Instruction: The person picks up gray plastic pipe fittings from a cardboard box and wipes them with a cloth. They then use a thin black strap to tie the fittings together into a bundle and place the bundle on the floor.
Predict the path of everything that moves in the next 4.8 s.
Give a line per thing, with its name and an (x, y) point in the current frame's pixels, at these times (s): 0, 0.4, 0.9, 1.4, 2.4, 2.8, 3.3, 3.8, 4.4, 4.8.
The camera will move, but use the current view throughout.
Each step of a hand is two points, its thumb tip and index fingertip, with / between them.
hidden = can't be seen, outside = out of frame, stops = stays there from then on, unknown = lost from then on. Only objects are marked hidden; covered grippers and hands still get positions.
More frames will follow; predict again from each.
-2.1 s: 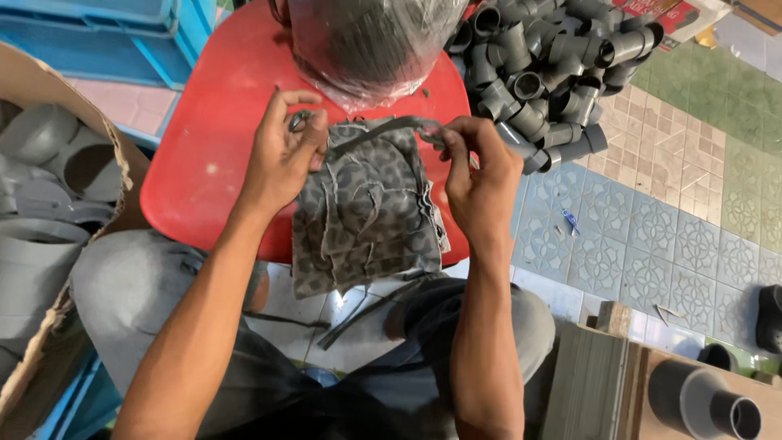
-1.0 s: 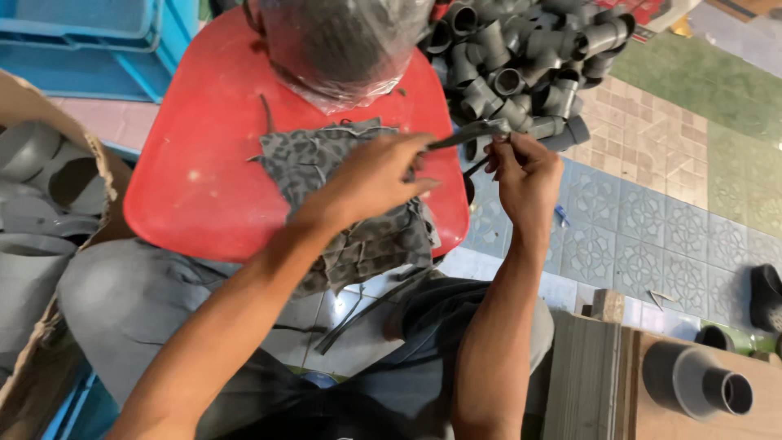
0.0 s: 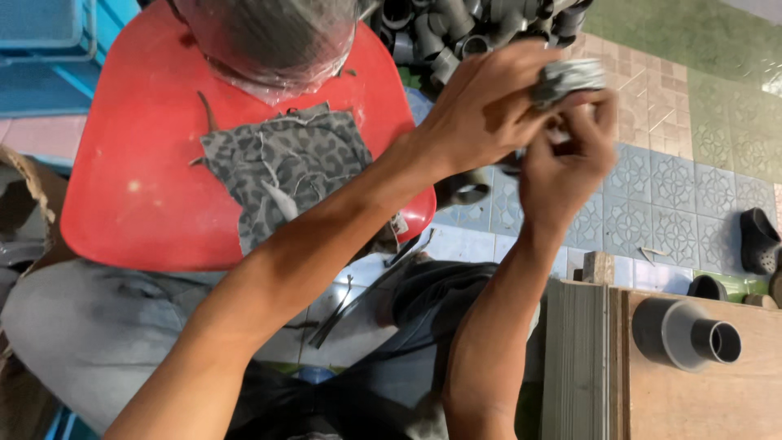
thin black strap: (568, 81) (576, 52) (584, 44) (564, 30) (509, 78) (507, 53) (533, 64) (527, 89) (566, 97) (608, 107)
strung bundle of gray pipe fittings: (467, 186) (494, 180) (535, 152) (536, 152) (449, 165) (452, 155) (465, 159) (462, 179) (473, 192) (489, 194)
black-handled scissors: hidden hidden hidden hidden (373, 20) (366, 13) (493, 42) (494, 83) (496, 123) (524, 115)
left hand: (571, 104)/(559, 96) (607, 88)/(563, 108) (601, 72)/(566, 86) (620, 45)/(604, 47) (502, 61)/(519, 39) (414, 3)/(378, 9) (507, 12)/(492, 65) (500, 42)/(507, 53) (502, 156)/(501, 166) (534, 99)/(528, 123)
right hand: (546, 123)/(535, 134) (604, 101)/(591, 132) (743, 38)/(749, 84) outside (485, 102)/(472, 107) (475, 98)/(467, 96) (509, 91)/(495, 92) (508, 110)/(493, 113) (549, 112)/(527, 121) (579, 119)/(556, 122)

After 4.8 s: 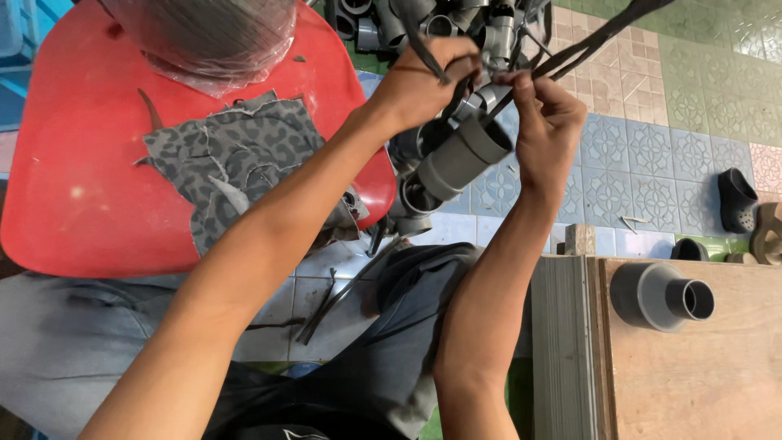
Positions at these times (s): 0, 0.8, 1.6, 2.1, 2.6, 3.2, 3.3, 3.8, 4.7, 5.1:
thin black strap: (550, 66) (530, 57) (477, 67) (455, 57) (404, 47) (403, 72) (400, 81) (324, 77) (196, 84) (199, 103)
strung bundle of gray pipe fittings: (440, 165) (434, 141) (426, 169) (424, 174) (414, 181) (412, 186) (409, 187) (395, 190) hidden hidden
black-handled scissors: (462, 79) hidden hidden hidden hidden hidden hidden (324, 31) stops
left hand: (478, 64)/(476, 90) (495, 30)/(487, 66) (471, 58)/(449, 85) (460, 39)/(446, 63) (418, 28)/(420, 56) (403, 60)/(398, 86) (395, 78)/(389, 92) (332, 104)/(347, 95) (192, 100)/(192, 86) (174, 110)/(170, 109)
right hand: (520, 80)/(501, 86) (509, 75)/(494, 97) (460, 93)/(460, 122) (467, 104)/(453, 115) (437, 99)/(437, 86) (426, 112)/(452, 150) (442, 72)/(455, 123) (346, 85)/(331, 93) (206, 99)/(187, 72) (236, 114)/(235, 104)

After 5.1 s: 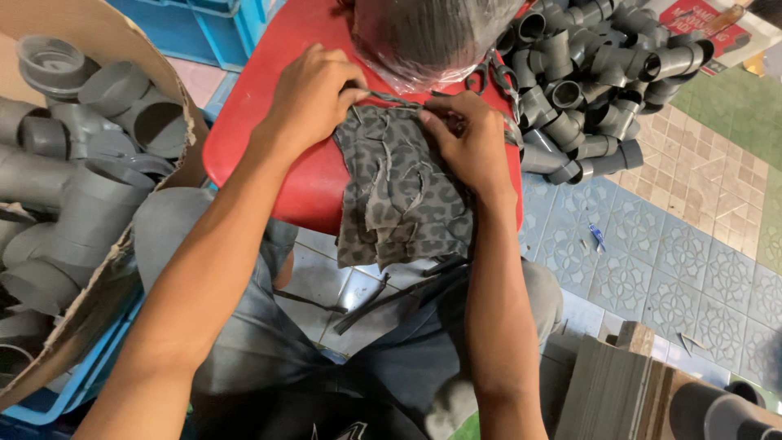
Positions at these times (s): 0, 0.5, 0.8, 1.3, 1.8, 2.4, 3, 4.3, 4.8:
thin black strap: (393, 101) (390, 105) (403, 109) (418, 109) (438, 96) (488, 113) (495, 103) (515, 129) (522, 134)
black-handled scissors: (491, 71) (491, 71) (491, 71) (491, 71) (491, 71) (491, 71) (494, 77) (520, 93) (520, 108)
left hand: (366, 100)/(362, 98) (368, 110)/(371, 99) (382, 119)/(386, 93) (387, 113)/(405, 94) (421, 86)/(428, 80) (498, 113)/(485, 115) (511, 93)/(495, 108) (510, 113)/(494, 121) (509, 129)/(498, 137)
right hand: (425, 122)/(427, 113) (405, 131)/(417, 123) (414, 126)/(432, 133) (431, 125)/(445, 126) (453, 136)/(457, 119) (482, 123)/(487, 115) (490, 100)/(513, 75) (519, 109)/(532, 134) (535, 130)/(552, 149)

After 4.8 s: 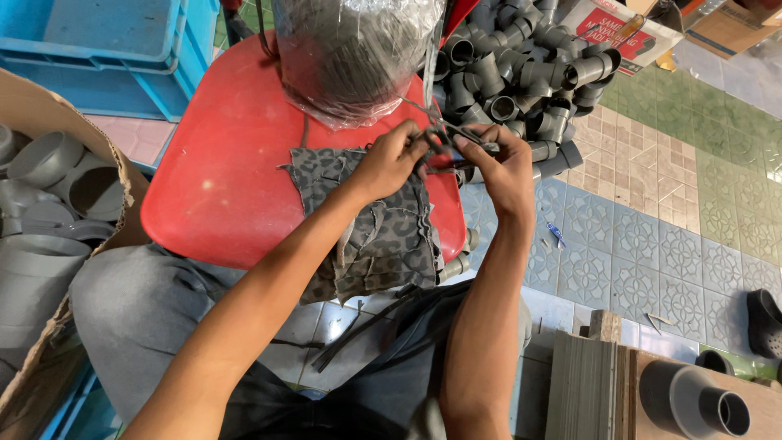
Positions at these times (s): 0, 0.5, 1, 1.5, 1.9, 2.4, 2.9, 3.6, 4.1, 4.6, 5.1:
thin black strap: (446, 153) (450, 151) (423, 141) (422, 141) (424, 132) (399, 135) (433, 161) (441, 135) (468, 129) (496, 154) (505, 160)
black-handled scissors: (445, 128) (440, 122) (366, 141) (347, 136) (340, 135) (331, 138) (288, 143) (270, 139) stops
left hand: (433, 149)/(426, 158) (452, 144)/(435, 160) (413, 138)/(411, 121) (407, 111)/(417, 119) (391, 96)/(419, 108) (397, 114)/(408, 114) (401, 113)/(432, 117) (422, 97)/(434, 103) (462, 138)/(449, 122) (467, 183)/(483, 173) (477, 177)/(478, 181)
right hand: (455, 149)/(473, 164) (458, 149)/(462, 154) (427, 141)/(412, 137) (427, 179)/(433, 155) (434, 154)/(439, 133) (400, 139)/(391, 126) (299, 159)/(299, 153) (431, 167)/(471, 123) (475, 137)/(467, 154) (514, 130)/(496, 125) (545, 142)/(519, 139)

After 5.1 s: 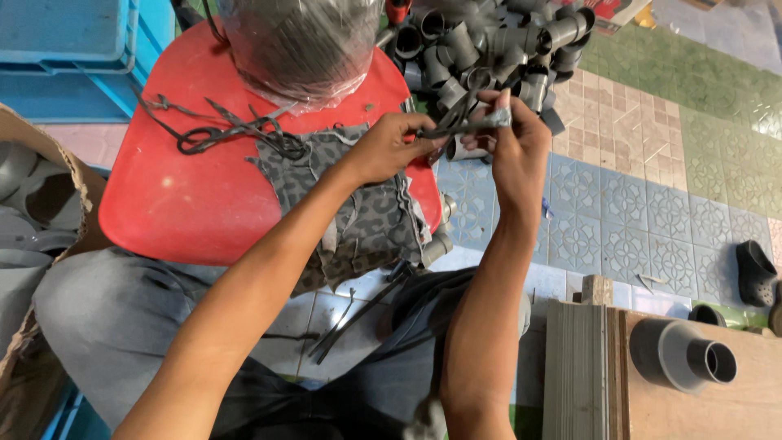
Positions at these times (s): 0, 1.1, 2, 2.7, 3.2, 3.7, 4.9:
thin black strap: (464, 125) (296, 132) (245, 156) (257, 170) (257, 170) (257, 170) (302, 137)
gray plastic tee fitting: (15, 293) (15, 293) (15, 293) (15, 293) outside (90, 154) (217, 137)
left hand: (444, 147)/(446, 152) (276, 140)/(282, 145) (263, 165)/(252, 130) (12, 231)/outside (34, 317)/outside (152, 197)/(53, 121) (232, 181)/(191, 109)
right hand: (506, 103)/(481, 103) (351, 141)/(346, 128) (285, 170)/(280, 139) (40, 273)/outside (28, 310)/outside (110, 206)/(53, 133) (324, 143)/(324, 142)

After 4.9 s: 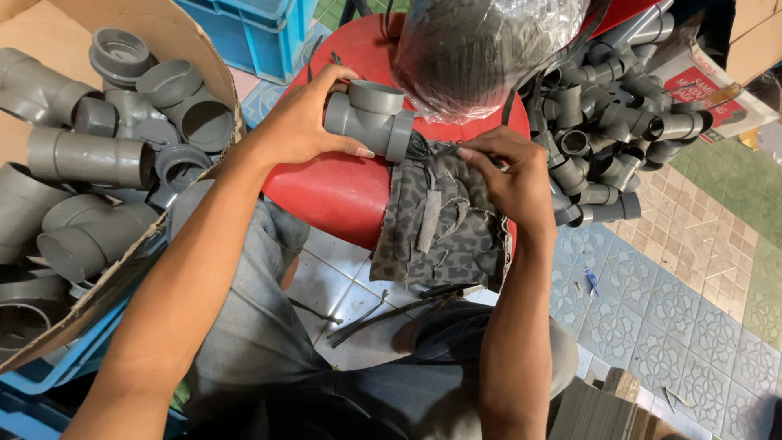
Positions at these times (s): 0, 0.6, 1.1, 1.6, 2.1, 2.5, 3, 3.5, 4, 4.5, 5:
thin black strap: (450, 148) (454, 159) (476, 164) (493, 169) (393, 156) (430, 157) (438, 151) (447, 159) (458, 123) (428, 135) (441, 154)
gray plastic tee fitting: (369, 121) (405, 136) (421, 139) (447, 149) (445, 147) (520, 167) (558, 182) hidden hidden hidden hidden
left hand: (370, 164)/(361, 91) (401, 180)/(394, 100) (415, 188)/(415, 105) (415, 200)/(428, 107) (390, 160)/(394, 160) (374, 151)/(368, 158) (352, 135)/(346, 140) (365, 144)/(362, 146) (365, 142)/(362, 144) (387, 147)/(383, 141) (391, 161)/(391, 152)
right hand: (462, 159)/(462, 158) (442, 161)/(452, 155) (482, 181)/(484, 175) (487, 183)/(491, 174) (447, 182)/(495, 108) (532, 196)/(557, 156) (575, 197)/(603, 168) (513, 192)/(528, 170) (534, 157)/(535, 151) (460, 164)/(467, 161) (474, 177)/(481, 153)

